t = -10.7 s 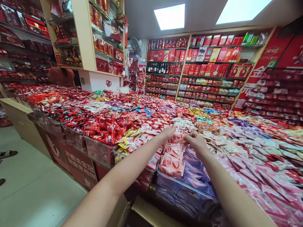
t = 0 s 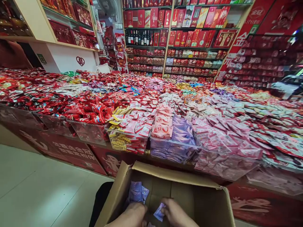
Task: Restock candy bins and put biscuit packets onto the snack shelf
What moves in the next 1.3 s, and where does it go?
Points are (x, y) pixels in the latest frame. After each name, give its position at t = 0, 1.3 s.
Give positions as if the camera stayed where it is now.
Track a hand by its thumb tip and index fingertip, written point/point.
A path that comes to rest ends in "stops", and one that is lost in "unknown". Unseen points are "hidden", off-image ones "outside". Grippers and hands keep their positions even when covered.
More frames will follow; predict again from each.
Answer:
purple snack packet: (160, 212) (185, 178)
left hand: (147, 226)/(150, 217) (164, 195)/(162, 193)
right hand: (162, 214)/(159, 215) (186, 181)/(186, 175)

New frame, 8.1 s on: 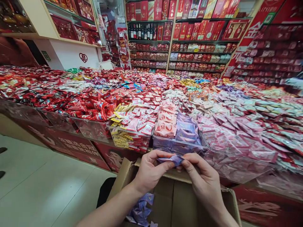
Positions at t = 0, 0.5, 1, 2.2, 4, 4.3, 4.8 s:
purple snack packet: (170, 160) (170, 161) (168, 160) (173, 168) (163, 158) (168, 172) (203, 133)
left hand: (175, 164)/(171, 157) (166, 162)/(164, 141) (171, 166)/(162, 142) (170, 171)/(161, 147) (169, 164)/(158, 148) (174, 179)/(165, 161) (140, 159)/(140, 146)
right hand: (185, 163)/(183, 163) (179, 181)/(174, 175) (175, 174)/(168, 169) (175, 176)/(183, 172) unknown

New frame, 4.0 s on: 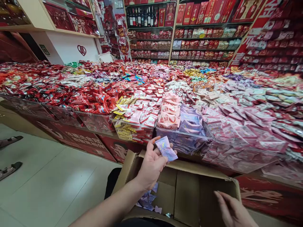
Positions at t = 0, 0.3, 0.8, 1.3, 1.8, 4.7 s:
purple snack packet: (166, 149) (171, 162) (207, 124) (190, 110) (186, 109) hidden
left hand: (172, 155)/(161, 140) (177, 168)/(168, 152) (143, 150)/(143, 139) (142, 152)/(144, 145) (142, 152)/(145, 145) (172, 173)/(171, 165)

